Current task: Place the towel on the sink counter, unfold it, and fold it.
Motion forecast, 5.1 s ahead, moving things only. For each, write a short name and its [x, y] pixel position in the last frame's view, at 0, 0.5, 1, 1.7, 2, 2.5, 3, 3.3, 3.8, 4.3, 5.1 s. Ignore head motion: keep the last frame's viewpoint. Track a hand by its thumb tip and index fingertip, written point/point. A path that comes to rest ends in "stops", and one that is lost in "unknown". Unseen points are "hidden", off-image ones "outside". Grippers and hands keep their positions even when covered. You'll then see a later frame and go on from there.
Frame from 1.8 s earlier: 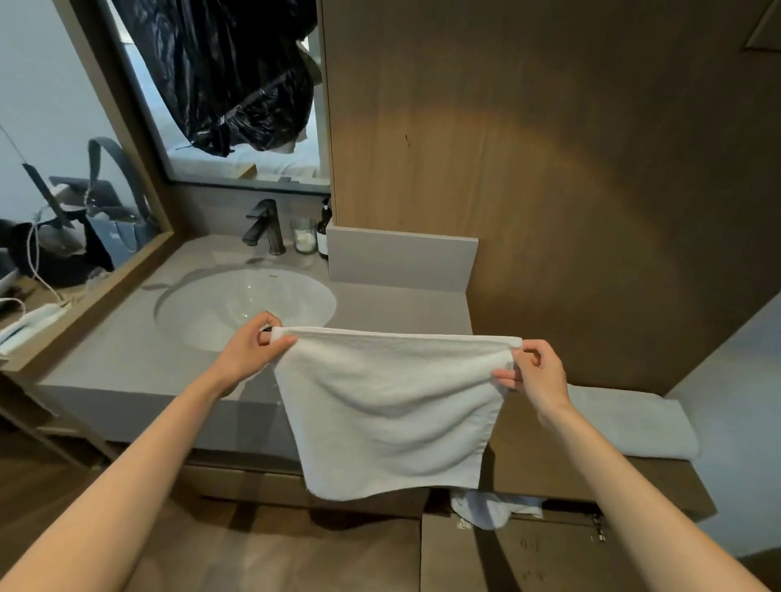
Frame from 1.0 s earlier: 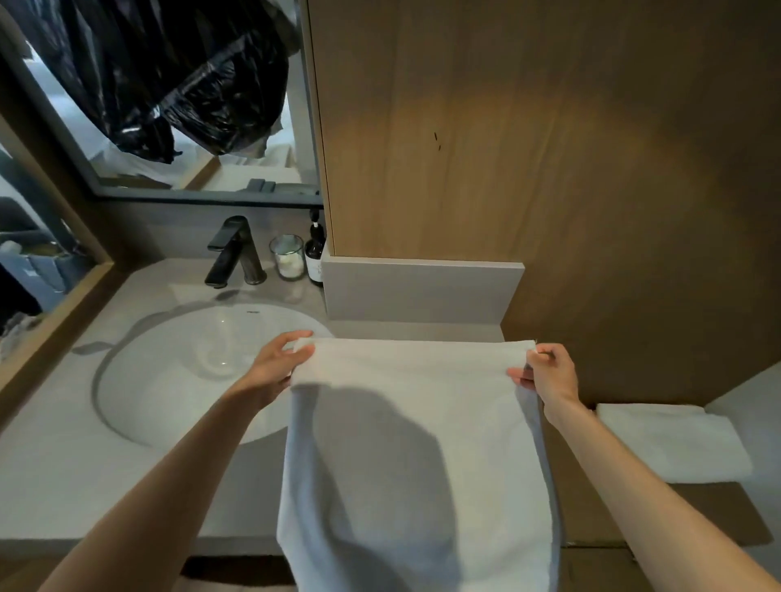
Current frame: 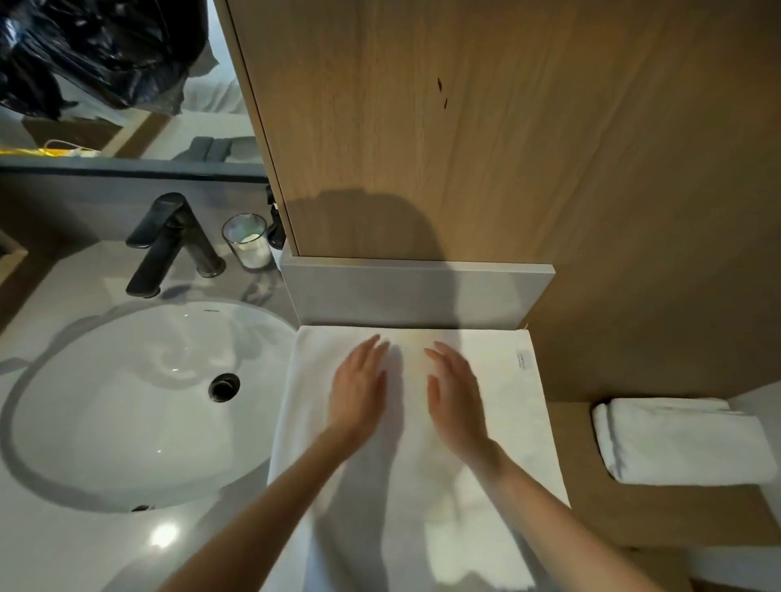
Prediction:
white hand towel: [415, 458] [413, 466] [419, 483] [419, 496] [420, 504] [422, 508] [421, 503] [422, 534] [422, 567] [418, 572] [411, 504]
left hand: [380, 367]/[381, 341] [347, 383]/[337, 345] [389, 451]/[389, 411] [389, 534]/[382, 466] [350, 563]/[347, 501] outside/[344, 586] outside/[327, 590] outside outside outside [262, 508]/[267, 519]
right hand: [439, 379]/[432, 355] [464, 374]/[465, 345] [444, 448]/[439, 411] [433, 526]/[428, 478] [481, 571]/[476, 516] outside outside/[485, 577] outside/[489, 591] outside outside outside/[472, 581]

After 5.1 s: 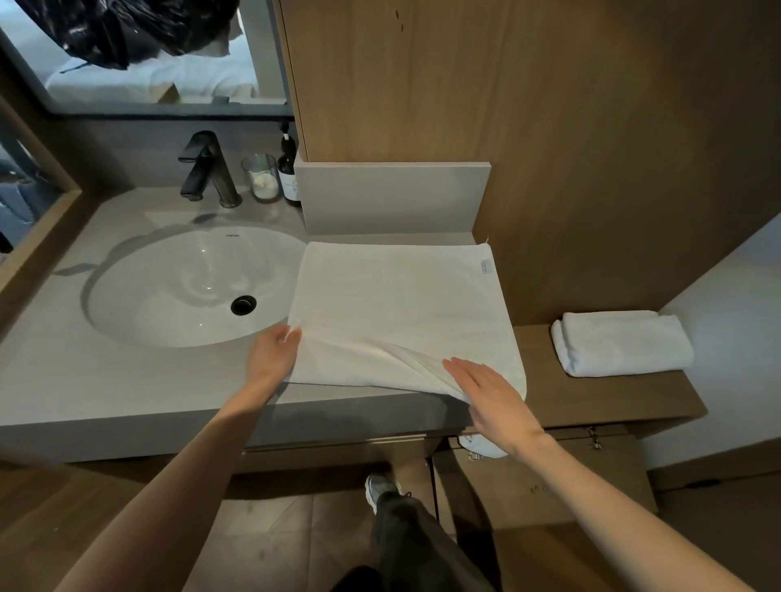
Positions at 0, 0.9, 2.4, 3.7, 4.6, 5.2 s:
white hand towel: [400, 317] [398, 330] [399, 327] [380, 333] [393, 330] [395, 335]
left hand: [294, 329]/[298, 343] [271, 340]/[276, 345] [271, 330]/[299, 374] [353, 381]/[355, 377] [391, 454]/[395, 394] [326, 445]/[367, 391]
right hand: [471, 400]/[445, 360] [523, 343]/[519, 338] [524, 334]/[502, 382] [430, 301]/[416, 278] [430, 363]/[404, 348] [487, 451]/[431, 384]

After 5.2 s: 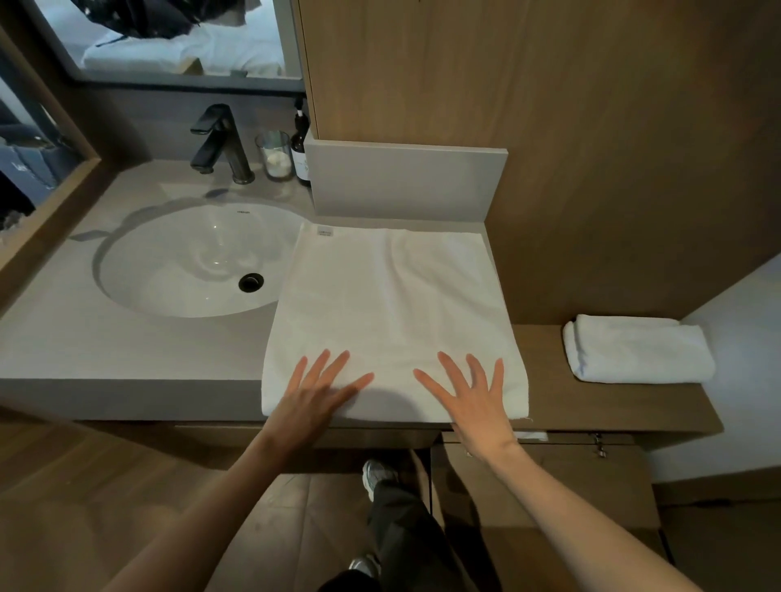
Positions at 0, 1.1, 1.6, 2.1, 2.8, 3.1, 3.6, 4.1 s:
white hand towel: [394, 321] [393, 290] [391, 290] [392, 284] [391, 284] [395, 282] [392, 284] [390, 298]
left hand: [316, 425]/[361, 375] [281, 274]/[266, 303] [311, 302]/[299, 302] [302, 265]/[297, 268] [286, 272]/[278, 273] [381, 293]/[383, 270] [351, 306]/[347, 280] [344, 361]/[337, 303]
right hand: [479, 446]/[426, 373] [504, 289]/[511, 292] [495, 286]/[496, 296] [498, 283]/[501, 298] [496, 281]/[511, 282] [407, 305]/[408, 283] [428, 312]/[432, 283] [435, 356]/[447, 304]

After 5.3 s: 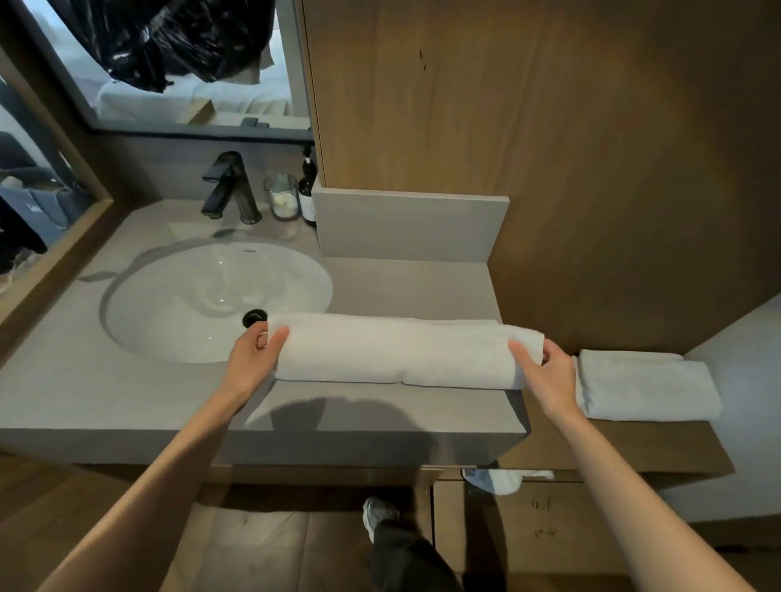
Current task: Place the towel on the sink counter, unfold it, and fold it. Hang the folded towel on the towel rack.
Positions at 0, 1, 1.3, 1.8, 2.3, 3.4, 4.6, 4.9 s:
white hand towel: [403, 352] [400, 346] [400, 344] [400, 346] [400, 346] [430, 360] hidden hidden
left hand: [288, 328]/[279, 344] [289, 325]/[273, 322] [395, 326]/[391, 302] [350, 341]/[342, 314] [328, 347]/[299, 324] [354, 293]/[359, 266] unknown
right hand: [512, 342]/[522, 340] [502, 322]/[519, 318] [411, 340]/[414, 312] [454, 340]/[461, 312] [407, 328]/[403, 308] [426, 326]/[434, 328] unknown

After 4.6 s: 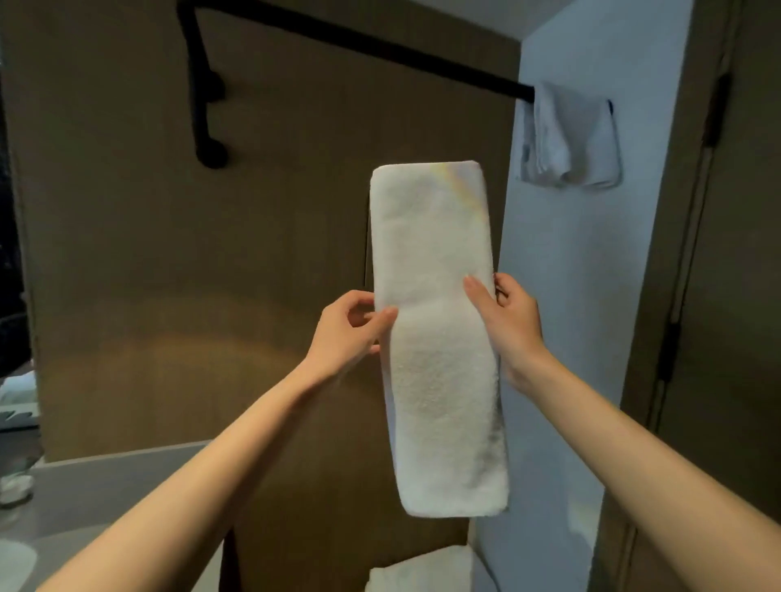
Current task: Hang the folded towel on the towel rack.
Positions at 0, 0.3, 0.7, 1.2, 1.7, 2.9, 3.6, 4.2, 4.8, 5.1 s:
white hand towel: [437, 336] [491, 241] [495, 167] [486, 129] [518, 123] [503, 131] [502, 128] [512, 127] [514, 126] [505, 150]
left hand: [394, 308]/[389, 305] [450, 194]/[441, 196] [466, 89]/[452, 98] [458, 48]/[449, 55] [491, 57]/[484, 63] [477, 120]/[460, 95] [479, 152]/[483, 134] [502, 162]/[497, 136] [482, 165]/[485, 153] [461, 175]/[455, 148]
right hand: [467, 280]/[466, 279] [525, 172]/[522, 179] [530, 87]/[523, 109] [508, 95]/[538, 61] [533, 82]/[549, 50] [505, 74]/[501, 71] [481, 114]/[486, 71] [499, 107]/[494, 75] [514, 125]/[514, 92] [513, 152]/[510, 119]

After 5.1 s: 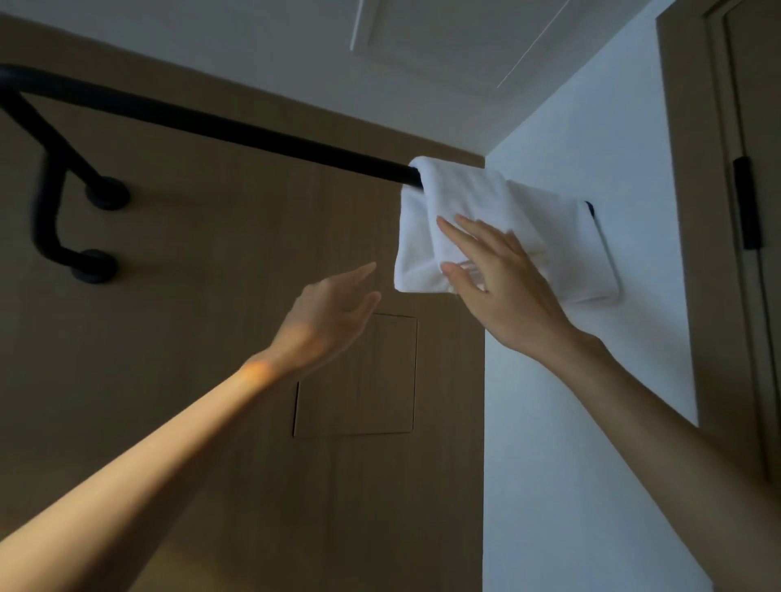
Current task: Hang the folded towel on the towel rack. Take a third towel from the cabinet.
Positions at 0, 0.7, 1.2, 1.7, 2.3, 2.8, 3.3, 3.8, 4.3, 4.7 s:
left hand: [378, 292]/[373, 256] outside/[93, 572] outside unknown
right hand: [447, 259]/[440, 215] outside outside unknown

